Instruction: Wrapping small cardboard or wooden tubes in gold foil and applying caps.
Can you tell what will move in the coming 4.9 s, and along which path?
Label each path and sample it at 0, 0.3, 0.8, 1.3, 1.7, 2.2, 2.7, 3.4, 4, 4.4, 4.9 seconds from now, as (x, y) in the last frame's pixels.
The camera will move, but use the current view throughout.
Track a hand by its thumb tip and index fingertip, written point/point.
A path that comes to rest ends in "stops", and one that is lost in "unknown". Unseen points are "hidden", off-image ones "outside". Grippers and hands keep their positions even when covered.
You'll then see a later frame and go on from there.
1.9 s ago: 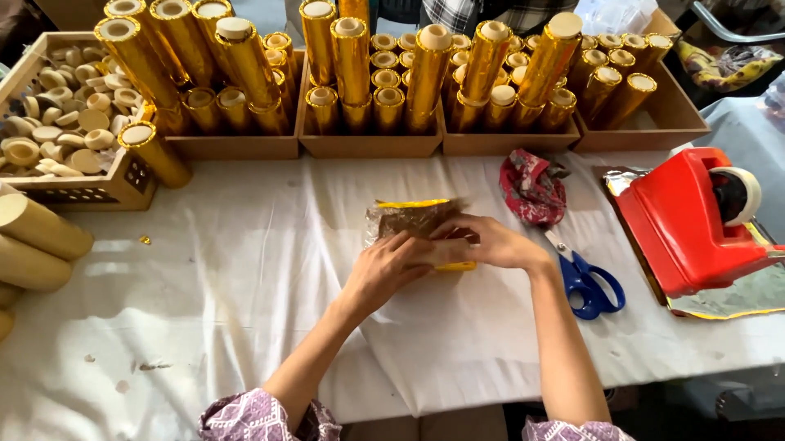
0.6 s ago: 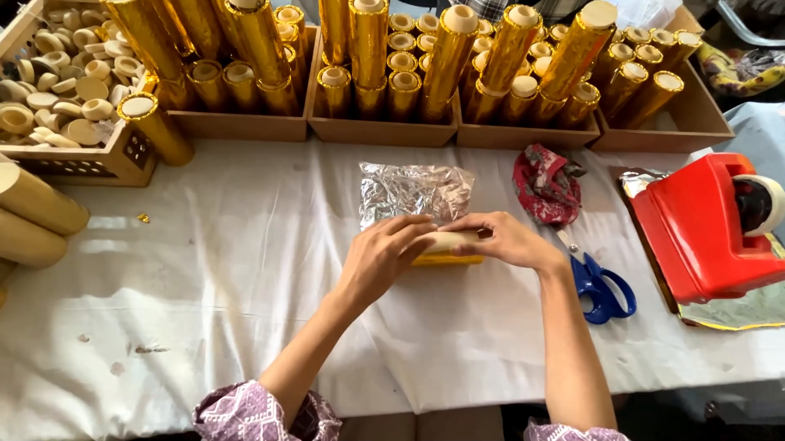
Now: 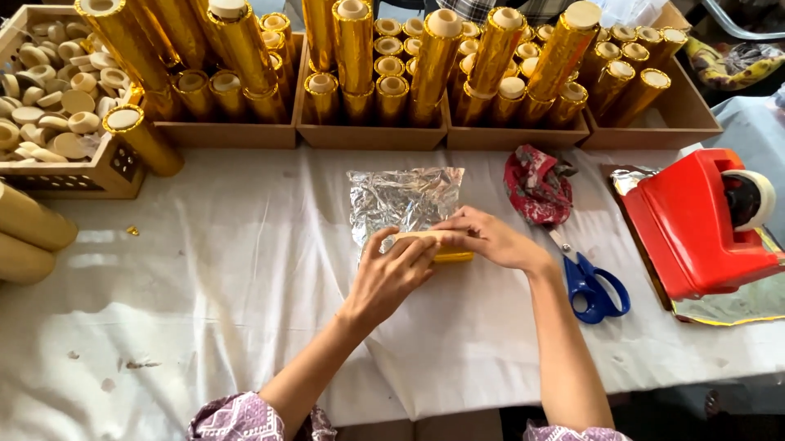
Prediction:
gold foil sheet: (407, 206) (410, 207) (412, 209) (410, 216) (417, 217) (426, 236) (422, 243) (423, 234) (419, 231) stops
left hand: (429, 271)/(435, 244) (428, 267)/(432, 237) (424, 264)/(435, 233) (425, 265)/(433, 232) (430, 270)/(434, 234) (418, 244)/(427, 208) (421, 253)/(418, 249) (414, 241)/(420, 233) (418, 244)/(422, 225) (411, 235)/(420, 217) (420, 248)/(421, 212)
right hand: (445, 240)/(435, 230) (447, 233)/(440, 230) (451, 215)/(475, 175) (454, 235)/(445, 209) (449, 244)/(442, 212) (452, 248)/(440, 214) (457, 244)/(441, 225) (451, 250)/(440, 223) (452, 235)/(440, 220) (442, 249)/(442, 219) (449, 238)/(444, 218)

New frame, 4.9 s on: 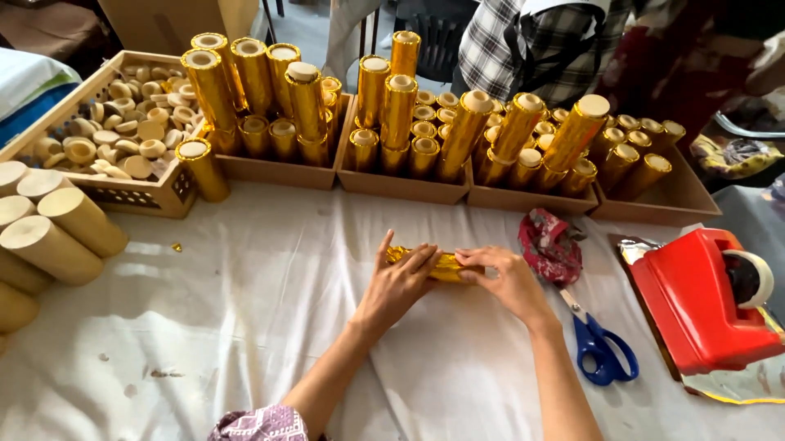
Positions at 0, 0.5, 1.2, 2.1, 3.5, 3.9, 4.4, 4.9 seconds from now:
gold foil sheet: (439, 265) (442, 261) (434, 263) (422, 260) stops
left hand: (435, 284)/(439, 250) (431, 279)/(438, 248) (432, 275)/(432, 248) (365, 225)/(350, 231) (372, 241)/(370, 253) (381, 243)/(370, 229) (375, 244)/(360, 232) (373, 248)/(355, 235)

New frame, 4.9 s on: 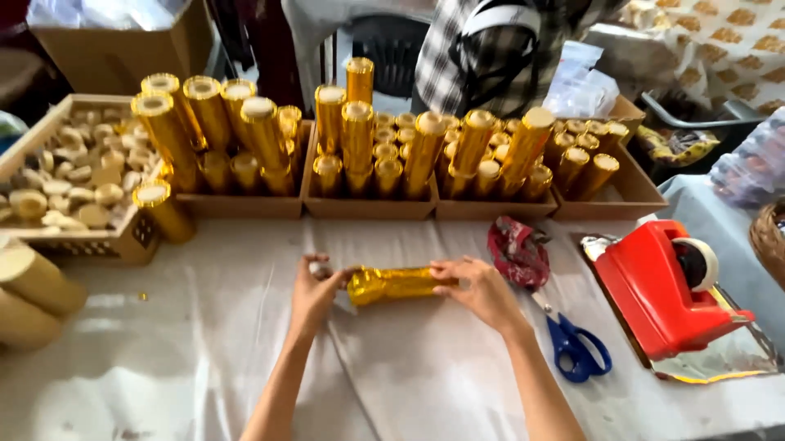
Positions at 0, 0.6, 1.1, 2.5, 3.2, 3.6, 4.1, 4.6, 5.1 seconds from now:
cardboard tube: (401, 283) (402, 282) (408, 281) (425, 247) (441, 256) (453, 268) (454, 277) (452, 278) (446, 290)
gold foil sheet: (396, 283) (400, 282) (405, 281) (420, 242) (444, 248) (461, 263) (461, 273) (458, 274) (450, 282)
left hand: (345, 274)/(327, 263) (422, 304)/(411, 254) (413, 294)/(413, 271) (401, 271)/(373, 241) (404, 282)/(391, 277) (406, 289)/(390, 273) (402, 288)/(387, 276) (402, 286)/(389, 276) (431, 306)/(420, 270)
right hand: (437, 292)/(434, 274) (432, 291)/(431, 275) (435, 288)/(431, 276) (428, 282)/(439, 252) (436, 281)/(437, 253) (450, 270)/(450, 240) (473, 254)/(461, 246) (472, 253)/(460, 249) (448, 265)/(440, 261)

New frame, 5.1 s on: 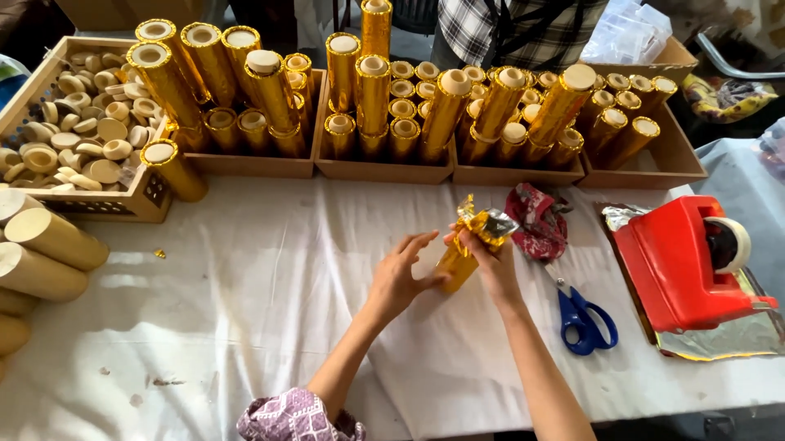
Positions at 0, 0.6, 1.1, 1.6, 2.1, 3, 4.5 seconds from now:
cardboard tube: (462, 258) (456, 263) (447, 274) (444, 272) (450, 269) (449, 268) (443, 269)
gold foil sheet: (467, 251) (459, 258) (447, 271) (445, 271) (450, 269) (449, 268) (443, 269)
left hand: (446, 276)/(436, 237) (440, 257)/(433, 225) (451, 259)/(450, 242) (455, 262)/(442, 218) (449, 242)/(439, 211) (450, 248)/(447, 220) (454, 260)/(431, 225)
right hand: (467, 233)/(458, 228) (512, 225)/(493, 224) (466, 256)/(463, 244) (463, 246)/(462, 244) (458, 249)/(456, 237) (453, 261)/(455, 240) (459, 257)/(441, 243)

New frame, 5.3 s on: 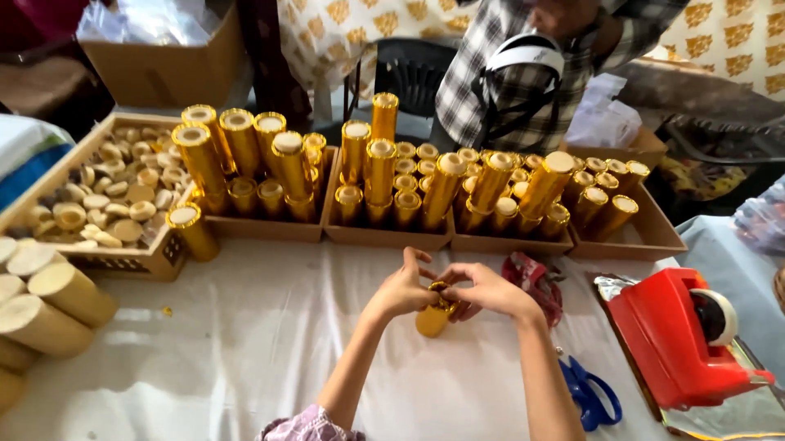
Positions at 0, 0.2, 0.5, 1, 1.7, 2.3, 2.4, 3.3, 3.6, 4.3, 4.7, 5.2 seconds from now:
cardboard tube: (434, 312) (436, 310) (437, 306) (431, 304) (451, 305) (458, 320) (459, 320) (435, 309) (436, 308) (432, 304) stops
gold foil sheet: (434, 312) (436, 310) (437, 306) (431, 304) (451, 305) (458, 320) (459, 320) (435, 309) (436, 308) (432, 304) stops
capped gold-wrapped tube: (201, 158) (201, 158) (201, 158) (201, 158) (201, 158) (201, 158) (201, 158) (247, 160) (245, 213) (241, 331) (241, 331) (246, 247)
left hand: (441, 295)/(424, 258) (445, 295)/(425, 258) (449, 295)/(424, 256) (382, 286)/(379, 236) (98, 210)/(100, 209) (147, 209)/(144, 199) (121, 202)/(117, 196) (224, 176)/(226, 168) (289, 218)/(284, 210) (268, 272)/(276, 259) (320, 322)/(322, 285) (251, 248)/(241, 212)
right hand: (444, 292)/(438, 286) (445, 291)/(441, 284) (440, 296)/(436, 283) (441, 291)/(435, 282) (460, 295)/(459, 285) (473, 312)/(467, 297) (475, 311)/(469, 297) (445, 299)/(441, 290) (442, 298)/(439, 288) (439, 295)/(435, 286) (440, 290)/(437, 279) (445, 289)/(442, 280)

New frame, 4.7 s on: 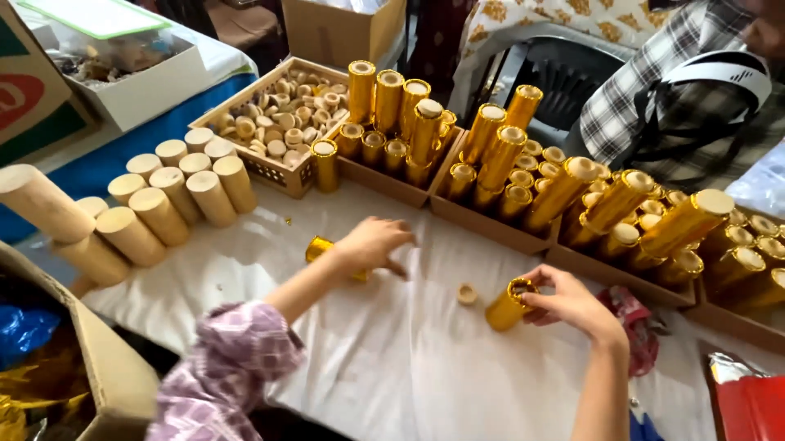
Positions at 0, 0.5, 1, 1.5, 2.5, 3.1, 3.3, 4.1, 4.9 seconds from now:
round wooden cap: (466, 294) (466, 294) (466, 294) (476, 298) (528, 292) stops
capped gold-wrapped tube: (334, 258) (365, 188) (354, 181) (357, 174) stops
left hand: (401, 278)/(413, 247) (367, 192)/(370, 159) (365, 180)/(363, 147) (472, 301)/(480, 293) (534, 276)/(530, 274) (539, 285)/(528, 278) (535, 283)/(527, 278) (525, 306)/(533, 281) (524, 290)/(534, 276)
right hand: (524, 293)/(523, 284) (529, 295)/(529, 285) (526, 297)/(524, 283) (532, 293)/(530, 281) (541, 287)/(543, 292) (538, 286)/(546, 295) (538, 287)/(545, 295) (542, 290)/(541, 290) (541, 295)/(541, 293)

